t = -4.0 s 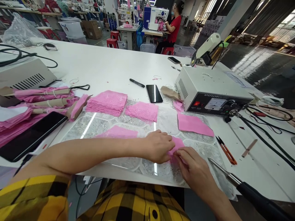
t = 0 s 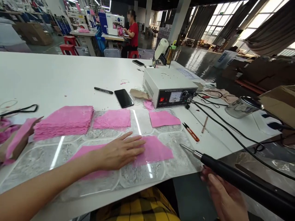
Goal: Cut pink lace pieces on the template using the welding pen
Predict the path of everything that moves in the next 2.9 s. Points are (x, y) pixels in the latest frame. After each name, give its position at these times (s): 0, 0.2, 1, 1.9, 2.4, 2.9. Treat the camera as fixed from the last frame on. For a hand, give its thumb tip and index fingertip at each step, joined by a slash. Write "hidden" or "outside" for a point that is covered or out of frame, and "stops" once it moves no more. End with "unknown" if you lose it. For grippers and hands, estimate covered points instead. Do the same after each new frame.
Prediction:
black welding pen with metal tip: (244, 182) (244, 181) (235, 166) (245, 172) (241, 168) (238, 167)
left hand: (134, 158)/(146, 151) (142, 164)/(153, 151) (155, 171)/(162, 153) (159, 175)/(166, 157) stops
right hand: (209, 174)/(210, 166) (225, 171)/(236, 161) (239, 165)/(229, 152) (241, 166)/(233, 157) (238, 165)/(228, 156) (235, 165)/(227, 156)

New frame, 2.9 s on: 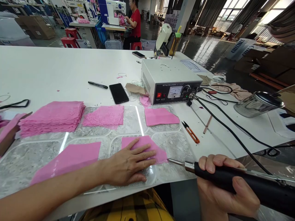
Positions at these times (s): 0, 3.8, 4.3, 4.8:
black welding pen with metal tip: (241, 181) hidden (110, 179) (75, 180)
left hand: (147, 182)/(158, 162) (72, 193)/(87, 173) (66, 195)/(82, 173) (21, 187)/(56, 174)

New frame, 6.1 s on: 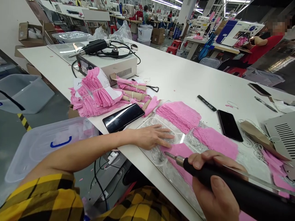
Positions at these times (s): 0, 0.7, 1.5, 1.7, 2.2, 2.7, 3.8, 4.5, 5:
black welding pen with metal tip: (235, 189) (221, 174) (229, 171) (226, 172) (224, 172) (229, 167) outside (282, 171) (283, 171)
left hand: (157, 142)/(170, 149) (158, 144)/(169, 147) (152, 142)/(163, 144) (148, 148)/(160, 148) (148, 150)/(161, 149) (147, 149)/(162, 148) (178, 163)/(186, 160) (182, 168)/(187, 160) (182, 168)/(187, 161)
right hand: (213, 173)/(216, 162) (202, 161)/(207, 152) (206, 156)/(210, 152) (203, 156)/(208, 152) (200, 155)/(205, 154) (206, 152)/(211, 148) (256, 152)/(263, 150) (241, 147)/(250, 146) (239, 146)/(247, 145)

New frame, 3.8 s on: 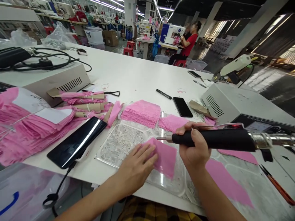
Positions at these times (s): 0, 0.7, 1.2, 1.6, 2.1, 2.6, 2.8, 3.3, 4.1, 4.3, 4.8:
black welding pen with metal tip: (217, 139) (207, 138) (207, 139) (206, 138) (255, 159) (263, 160) (260, 159) (260, 160) (265, 164) (263, 163) (256, 161)
left hand: (151, 164)/(158, 156) (156, 166)/(159, 156) (156, 166)/(159, 156) (155, 165)/(159, 156) (155, 167)/(161, 156) (161, 169)/(168, 161) (161, 169)/(167, 161) (161, 170)/(167, 162) (160, 184)/(171, 176) stops
right hand: (192, 131)/(196, 127) (185, 130)/(189, 127) (183, 130)/(188, 127) (181, 130)/(187, 129) (224, 147)/(227, 142) (228, 148)/(232, 144) (229, 148)/(232, 144) (227, 148)/(230, 144) (235, 158)/(234, 151) (234, 157)/(233, 150) (230, 156)/(230, 150)

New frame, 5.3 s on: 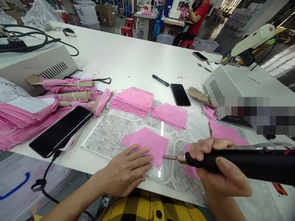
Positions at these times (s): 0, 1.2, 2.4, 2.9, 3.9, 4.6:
black welding pen with metal tip: (242, 163) (226, 143) (187, 125) (182, 126) outside outside
left hand: (143, 176)/(154, 167) (145, 177)/(152, 164) (129, 157)/(132, 147) (128, 157)/(131, 147) (136, 158)/(143, 153) (191, 185)/(194, 175)
right hand: (218, 158)/(216, 150) (195, 132)/(200, 129) (165, 118)/(170, 116) (161, 120)/(166, 117) (262, 141)/(270, 136) (253, 149)/(260, 146)

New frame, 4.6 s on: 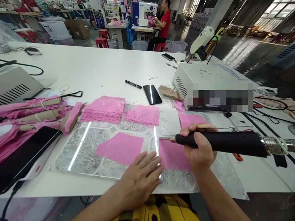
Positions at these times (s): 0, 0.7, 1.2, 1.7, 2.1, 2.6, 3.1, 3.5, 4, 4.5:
black welding pen with metal tip: (224, 142) (227, 145) (231, 148) (231, 154) (248, 153) (239, 146) (259, 149) (258, 148) (274, 154) (294, 163)
left hand: (161, 179)/(165, 169) (159, 181)/(165, 171) (158, 182)/(165, 173) (159, 182)/(166, 173) (162, 175)/(165, 163) (165, 173)/(167, 159) (163, 171)/(168, 159) (161, 169)/(167, 160) stops
right hand: (195, 133)/(200, 129) (200, 141)/(202, 136) (204, 144)/(205, 140) (203, 150)/(203, 144) (221, 144)/(224, 139) (210, 136)/(215, 134) (228, 138)/(232, 137) (227, 137)/(230, 136) (241, 141)/(244, 140) (251, 147)/(255, 145)

